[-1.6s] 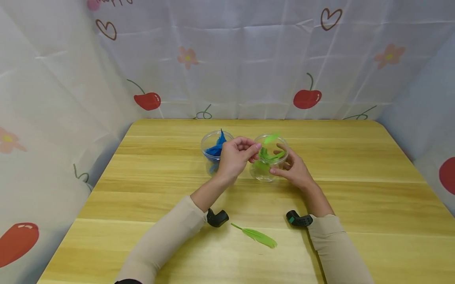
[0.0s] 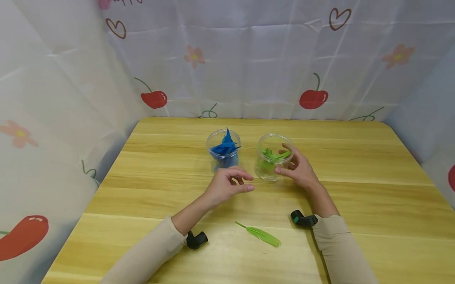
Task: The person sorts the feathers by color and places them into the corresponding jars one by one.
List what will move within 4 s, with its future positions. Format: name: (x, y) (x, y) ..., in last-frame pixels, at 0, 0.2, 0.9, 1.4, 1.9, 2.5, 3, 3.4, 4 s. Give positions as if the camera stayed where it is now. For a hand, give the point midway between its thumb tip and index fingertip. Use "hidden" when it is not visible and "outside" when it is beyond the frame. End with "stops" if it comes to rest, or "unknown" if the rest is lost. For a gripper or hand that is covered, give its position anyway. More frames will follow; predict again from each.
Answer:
green feather: (261, 234) (261, 234) (261, 234) (261, 234) (261, 234) (266, 226) (269, 207) (277, 171) (281, 137)
left hand: (254, 184) (251, 195) (244, 216) (242, 223) (243, 226) (244, 223) (249, 209) (253, 182) (262, 153)

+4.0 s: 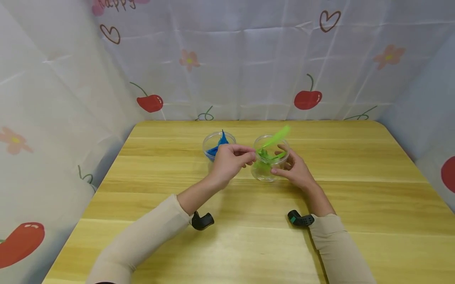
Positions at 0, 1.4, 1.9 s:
green feather: (275, 138) (267, 154) hidden

